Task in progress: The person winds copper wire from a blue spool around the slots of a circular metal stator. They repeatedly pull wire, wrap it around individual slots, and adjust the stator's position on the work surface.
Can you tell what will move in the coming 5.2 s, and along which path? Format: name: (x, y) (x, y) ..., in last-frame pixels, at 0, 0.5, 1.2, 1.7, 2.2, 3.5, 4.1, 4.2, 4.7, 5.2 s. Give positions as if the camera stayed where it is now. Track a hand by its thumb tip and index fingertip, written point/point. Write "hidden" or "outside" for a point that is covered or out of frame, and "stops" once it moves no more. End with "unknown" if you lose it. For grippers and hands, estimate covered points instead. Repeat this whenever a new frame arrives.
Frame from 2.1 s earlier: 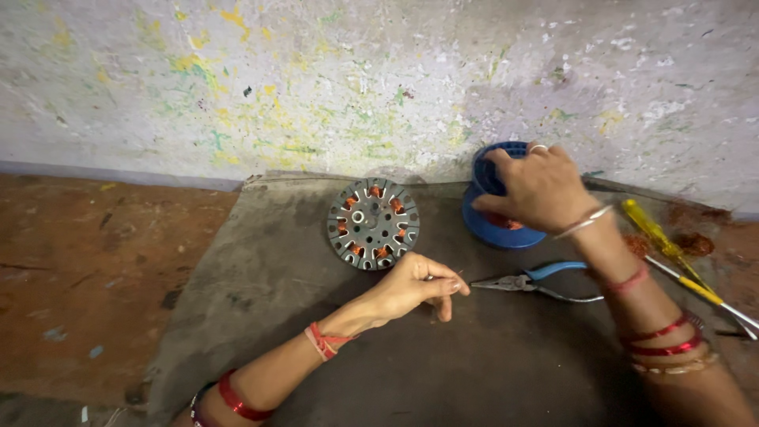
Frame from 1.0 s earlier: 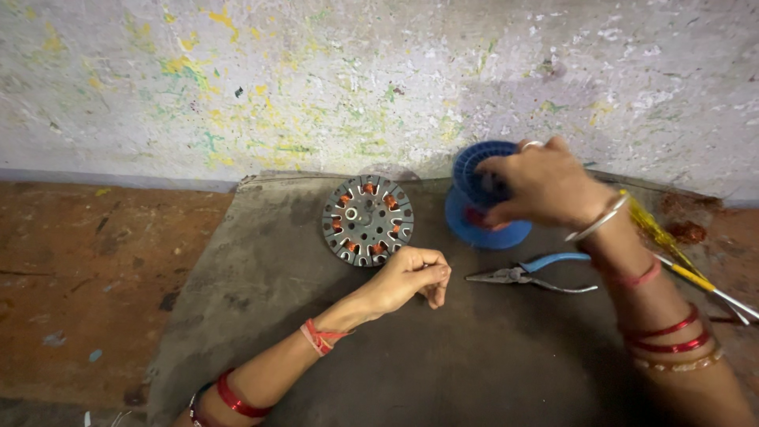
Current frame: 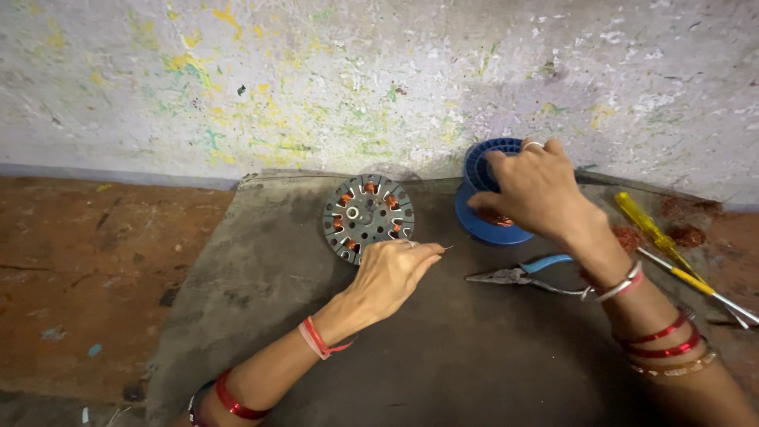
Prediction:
thin copper wire strand: (448, 248) (444, 240) hidden hidden (408, 215) (414, 211) (404, 217) (405, 217) (403, 223) (401, 228)
left hand: (435, 258)/(436, 249) (425, 246)/(432, 238) (423, 263)/(436, 243) (394, 228)/(363, 176) (365, 196)/(350, 175) (372, 199)/(342, 167) (366, 196)/(348, 175) (366, 196)/(348, 173) (366, 194)/(347, 175) (368, 196)/(341, 172)
right hand: (477, 204)/(503, 172) (470, 210)/(487, 158) (523, 199)/(483, 154) (473, 216)/(442, 179) (416, 228)/(413, 209) (429, 210)/(425, 210) (411, 229)/(407, 215) (415, 225)/(410, 213) (419, 244)/(412, 200) (413, 234)/(408, 229)

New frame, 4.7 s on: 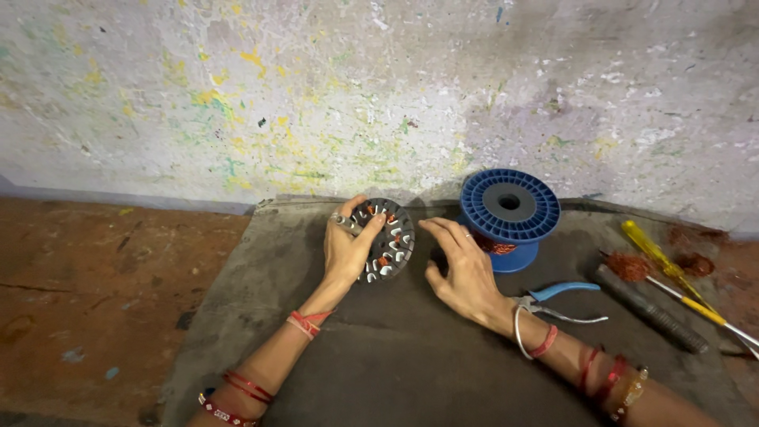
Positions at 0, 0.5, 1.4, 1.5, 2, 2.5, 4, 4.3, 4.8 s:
thin copper wire strand: (417, 244) (415, 249) (422, 255) (428, 259) (456, 282) (447, 269) (420, 247) (429, 239) (421, 242)
left hand: (381, 217)/(363, 199) (383, 219)/(357, 195) (425, 275)/(430, 223) (426, 274)/(435, 221) (445, 287)/(440, 284) (438, 270)/(439, 269) (400, 239)/(387, 198) (378, 213)/(368, 196) (377, 210)/(368, 200)
right hand: (433, 265)/(426, 223) (427, 255)/(421, 251) (429, 261)/(423, 251) (427, 269)/(421, 255) (458, 222)/(495, 189) (495, 245)/(506, 206) (424, 251)/(425, 245) (439, 241)/(444, 243) (411, 262)/(410, 212)

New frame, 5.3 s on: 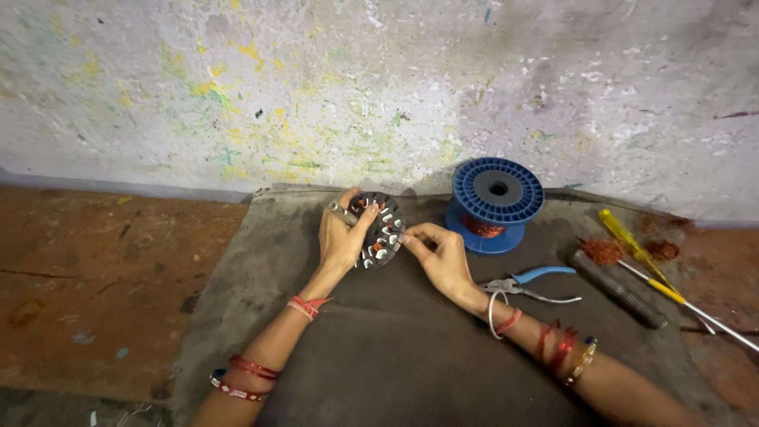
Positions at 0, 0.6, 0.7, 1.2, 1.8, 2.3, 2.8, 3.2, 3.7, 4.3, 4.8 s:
circular metal stator: (374, 229) (374, 230) (374, 230) (378, 230) (377, 235) (358, 225) (351, 224) stops
thin copper wire strand: (403, 237) (417, 220) (419, 219) (422, 219) (439, 216) (432, 222) (416, 226) (423, 223) (414, 231) (432, 230) hidden
left hand: (374, 208)/(357, 191) (382, 218)/(360, 191) (382, 215)/(361, 189) (379, 212)/(368, 193) (384, 220)/(372, 193) (360, 202)/(339, 184) (408, 245)/(414, 198) (395, 232)/(391, 190) (401, 235)/(399, 238) (402, 239)/(396, 241) (396, 238)/(405, 215)
right hand: (406, 240)/(407, 238) (424, 219)/(423, 224) (427, 219)/(425, 223) (434, 216)/(431, 224) (450, 213)/(445, 222) (441, 221)/(437, 229) (421, 229)/(422, 230) (430, 224)/(429, 224) (459, 175)/(486, 163) (511, 228)/(506, 172) (508, 231)/(502, 175)

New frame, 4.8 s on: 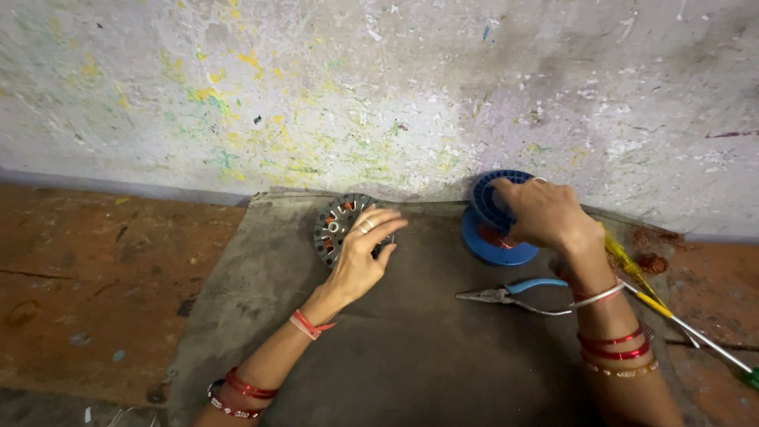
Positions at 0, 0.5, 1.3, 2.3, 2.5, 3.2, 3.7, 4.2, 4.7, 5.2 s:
thin copper wire strand: hidden hidden hidden hidden hidden hidden (392, 236) (404, 228) (421, 213) (421, 218)
left hand: (396, 246)/(405, 223) (354, 207)/(313, 172) (367, 216)/(341, 188) (372, 222)/(349, 189) (360, 209)/(342, 188) (365, 215)/(346, 188) (367, 218)/(347, 190) (364, 216)/(345, 190) (367, 218)/(348, 189) (356, 205)/(339, 193)
right hand: (505, 243)/(501, 187) (401, 232)/(392, 212) (409, 227)/(413, 228) (448, 207)/(445, 214) (444, 208)/(441, 216) (403, 239)/(394, 206) (395, 238)/(396, 231) (410, 227)/(412, 226) (431, 213)/(429, 215) (431, 218)/(430, 223)

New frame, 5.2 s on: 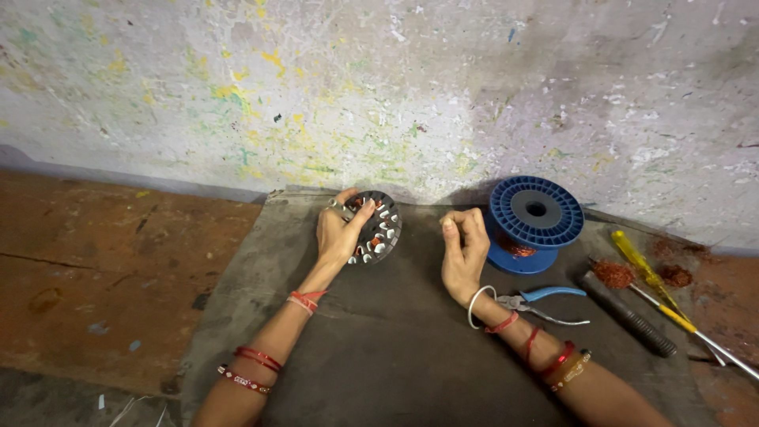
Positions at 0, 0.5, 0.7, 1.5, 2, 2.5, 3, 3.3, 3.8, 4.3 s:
thin copper wire strand: (436, 219) (437, 204) hidden hidden hidden hidden hidden hidden hidden (442, 269)
left hand: (372, 205)/(354, 193) (374, 206)/(356, 192) (373, 205)/(356, 191) (374, 209)/(356, 192) (375, 210)/(357, 191) (384, 221)/(367, 191) (365, 203)/(337, 184) (364, 202)/(337, 182) (410, 251)/(390, 209) (432, 270)/(429, 269)
right hand: (446, 220)/(445, 225) (447, 211)/(446, 209) (438, 239)/(451, 190) (415, 245)/(419, 210) (415, 235)/(420, 235) (447, 215)/(441, 223) (456, 211)/(449, 218) (451, 219)/(446, 223) (426, 220)/(423, 223) (493, 199)/(530, 184)

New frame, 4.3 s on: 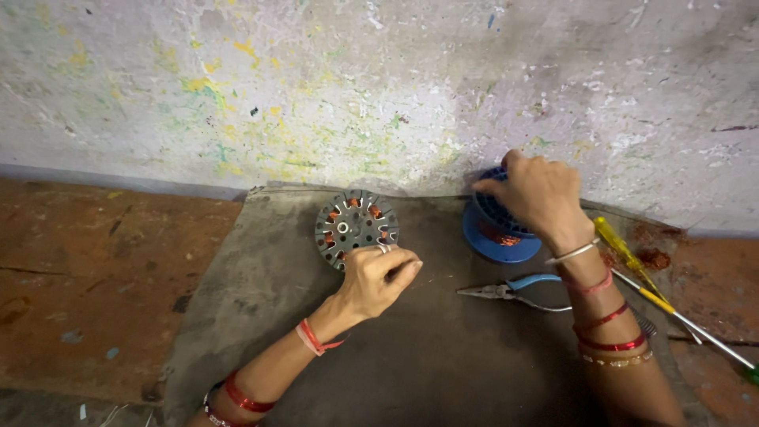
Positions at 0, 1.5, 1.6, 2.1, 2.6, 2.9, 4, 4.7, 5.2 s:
blue spool of copper wire: (506, 215) (514, 214) (515, 213) stops
thin copper wire strand: (427, 261) hidden hidden (459, 264) (459, 262) (457, 266) (445, 244) (418, 236) (400, 231)
left hand: (416, 263)/(413, 261) (415, 283)/(425, 265) (434, 308)/(442, 279) (421, 282)/(432, 274) (432, 280)/(430, 275) (432, 281)/(429, 274) (411, 253)/(416, 243) (403, 246)/(416, 229) (378, 223)/(342, 178)
right hand: (476, 188)/(512, 171) (481, 218)/(517, 196) (483, 219)/(518, 196) (526, 240)/(507, 191) (522, 238)/(520, 179) (479, 218)/(513, 153) (525, 238)/(511, 167) (468, 214)/(457, 175) (409, 240)/(401, 224)

